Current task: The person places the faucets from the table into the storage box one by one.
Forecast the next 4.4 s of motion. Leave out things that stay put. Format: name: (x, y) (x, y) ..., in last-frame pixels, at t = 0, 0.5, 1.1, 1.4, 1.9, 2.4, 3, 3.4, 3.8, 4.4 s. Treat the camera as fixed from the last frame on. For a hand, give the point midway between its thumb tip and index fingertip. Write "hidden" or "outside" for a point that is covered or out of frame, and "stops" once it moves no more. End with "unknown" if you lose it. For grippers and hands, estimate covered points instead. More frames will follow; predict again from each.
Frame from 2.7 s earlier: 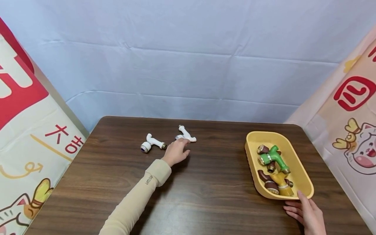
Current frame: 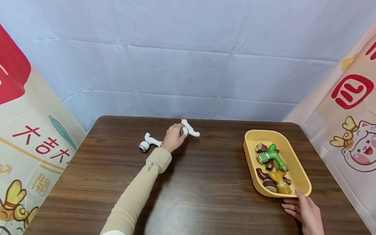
white faucet: (189, 129) (192, 127) (197, 128) (200, 129) (204, 130) (208, 131) (213, 132) (216, 134) (220, 134) (228, 136)
left hand: (190, 131) (192, 129) (197, 130) (200, 132) (203, 132) (207, 133) (212, 135) (216, 136) (220, 136) (228, 139)

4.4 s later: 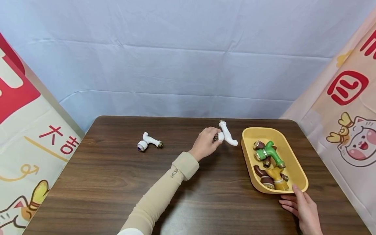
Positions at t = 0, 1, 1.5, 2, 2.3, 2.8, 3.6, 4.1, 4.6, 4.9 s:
white faucet: (226, 134) (243, 138) (252, 144) (255, 151) (256, 158) stops
left hand: (225, 137) (243, 140) (251, 143) (258, 145) (256, 145) (247, 143) (234, 142) (226, 142) (213, 146) (204, 146)

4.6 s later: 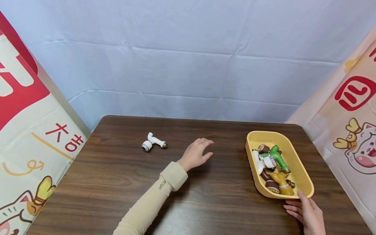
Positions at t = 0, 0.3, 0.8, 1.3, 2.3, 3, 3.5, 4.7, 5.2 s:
white faucet: (153, 141) (153, 141) (153, 141) (153, 141) (156, 141) (156, 140) (157, 138) (176, 131) (185, 127)
left hand: (217, 147) (208, 148) (194, 149) (179, 144) (163, 140) (160, 141) (161, 138) (180, 131) (188, 128)

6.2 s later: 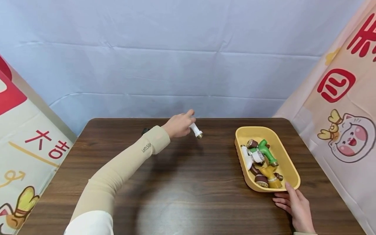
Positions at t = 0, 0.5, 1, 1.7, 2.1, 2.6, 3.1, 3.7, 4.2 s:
white faucet: (193, 126) (201, 126) (212, 125) (229, 134) (239, 132) (248, 131) (258, 132) (259, 140) (256, 140)
left hand: (195, 125) (204, 125) (215, 123) (232, 132) (242, 131) (250, 130) (260, 132) (259, 139) (254, 135)

